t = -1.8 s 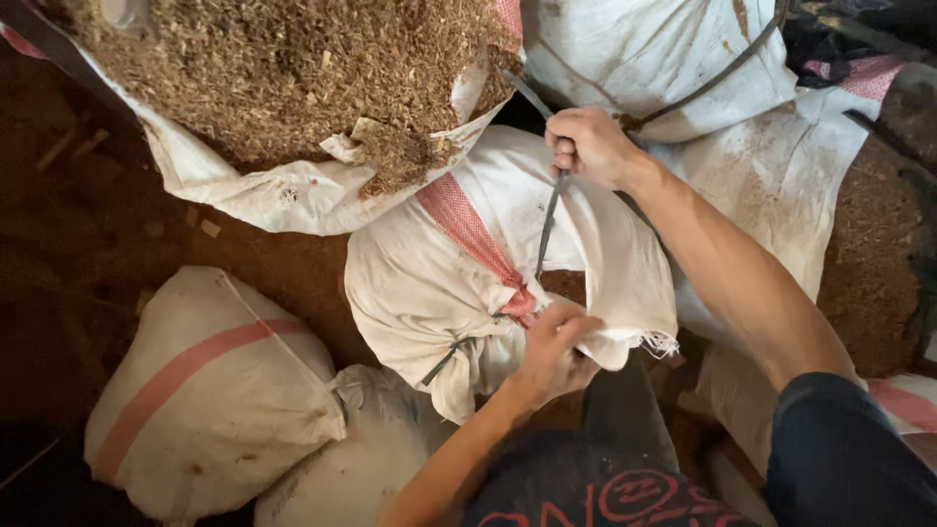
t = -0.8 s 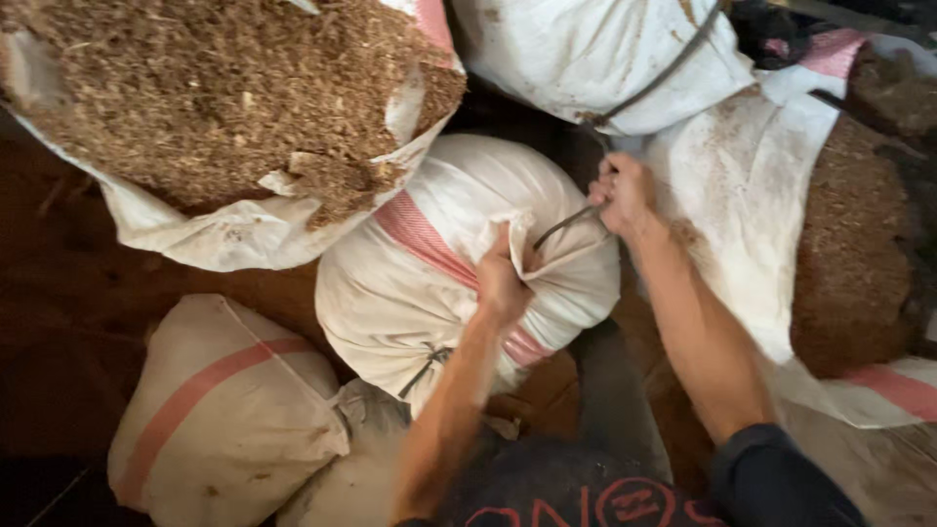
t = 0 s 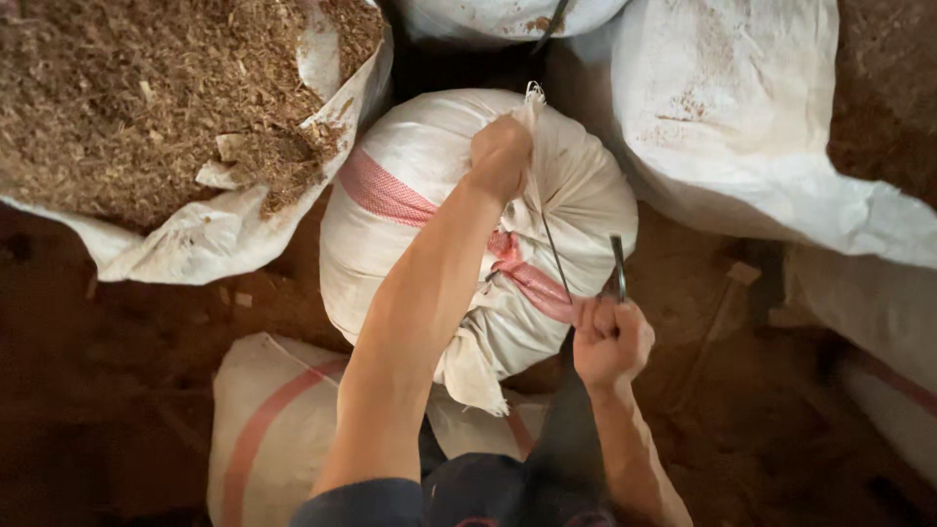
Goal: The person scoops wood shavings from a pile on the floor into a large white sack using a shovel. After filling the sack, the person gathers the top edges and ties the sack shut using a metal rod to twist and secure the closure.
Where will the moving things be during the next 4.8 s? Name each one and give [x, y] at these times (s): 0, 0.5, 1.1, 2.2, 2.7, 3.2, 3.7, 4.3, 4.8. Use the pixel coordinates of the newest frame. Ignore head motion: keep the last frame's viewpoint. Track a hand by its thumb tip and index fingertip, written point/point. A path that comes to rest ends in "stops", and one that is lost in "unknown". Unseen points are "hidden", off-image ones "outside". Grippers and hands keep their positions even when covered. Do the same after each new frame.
filled white sack with red stripe: [476, 242] [471, 255] [454, 240] [464, 262] [462, 243] [457, 260] [451, 256] [452, 253] [466, 246]
thin black tying strap: [568, 285] [545, 306] [401, 228] [567, 185] [550, 281] [506, 290] [456, 228] [494, 211] [528, 249]
left hand: [519, 155]/[522, 159] [522, 159]/[520, 158] [578, 261]/[558, 221] [543, 235]/[525, 228] [489, 163]/[501, 182] [508, 180]/[523, 186] [509, 304]/[490, 286] [493, 250]/[489, 251] [521, 251]/[511, 246]
right hand: [620, 308]/[621, 338] [564, 344]/[564, 365] [412, 250]/[414, 264] [576, 93]/[581, 106] [593, 293]/[598, 319] [505, 312]/[499, 320] [454, 246]/[450, 260] [491, 171]/[502, 165] [563, 249]/[566, 245]

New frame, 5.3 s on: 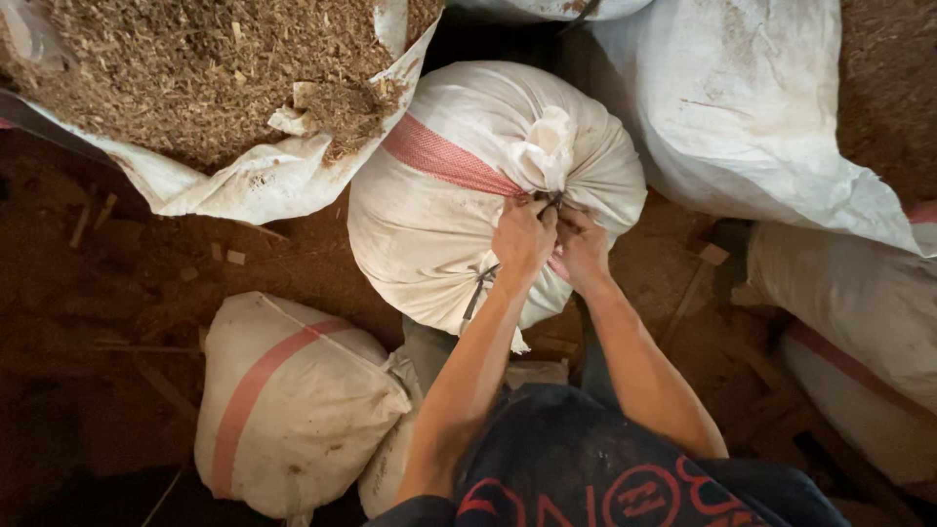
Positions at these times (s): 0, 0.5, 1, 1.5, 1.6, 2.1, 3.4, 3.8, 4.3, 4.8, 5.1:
thin black tying strap: [552, 203] [549, 203] [559, 198] [556, 223] [564, 227] [595, 143] [570, 194] stops
left hand: [553, 208]/[546, 202] [543, 213]/[541, 206] [557, 214]/[540, 208] [546, 105]/[527, 121] [546, 97]/[530, 117] [534, 111]/[523, 125] [549, 168]/[520, 150] [548, 193]/[545, 175] [547, 203]/[540, 180] [544, 178]/[539, 183] [543, 174]/[538, 182]
right hand: [556, 224]/[551, 212] [557, 212]/[560, 206] [555, 219]/[556, 214] [549, 250]/[552, 264] [554, 264]/[551, 280] [659, 90]/[637, 109] [567, 216]/[575, 212] [564, 203]/[567, 201] [559, 200]/[559, 205] [551, 198]/[546, 191] [560, 196]/[553, 186]

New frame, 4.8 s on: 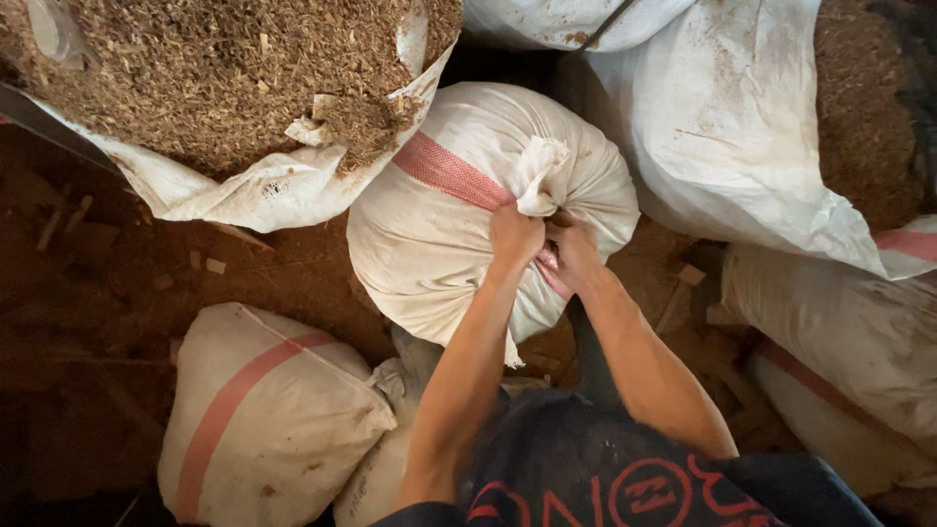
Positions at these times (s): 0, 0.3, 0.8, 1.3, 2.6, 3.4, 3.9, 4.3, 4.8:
filled white sack with red stripe: [492, 214] [496, 216] [493, 218] [490, 219] [489, 215] [498, 211] [489, 244] [472, 257] [478, 251]
thin black tying strap: [555, 224] [557, 221] [565, 234] [553, 221] [590, 213] [603, 173] [582, 217] [561, 216] hidden
left hand: [539, 207]/[533, 211] [538, 203]/[532, 210] [541, 199]/[538, 209] [535, 220]/[541, 221] [560, 229]/[533, 209] [553, 228]/[532, 212] [542, 268]/[522, 243] [504, 321]/[456, 300] [506, 322]/[464, 294]
right hand: [545, 226]/[540, 219] [553, 224]/[546, 214] [555, 240]/[560, 226] [563, 233]/[561, 221] [630, 196]/[618, 197] [673, 119]/[672, 129] [567, 223]/[580, 187] [541, 237]/[561, 194] [555, 202]/[583, 184]

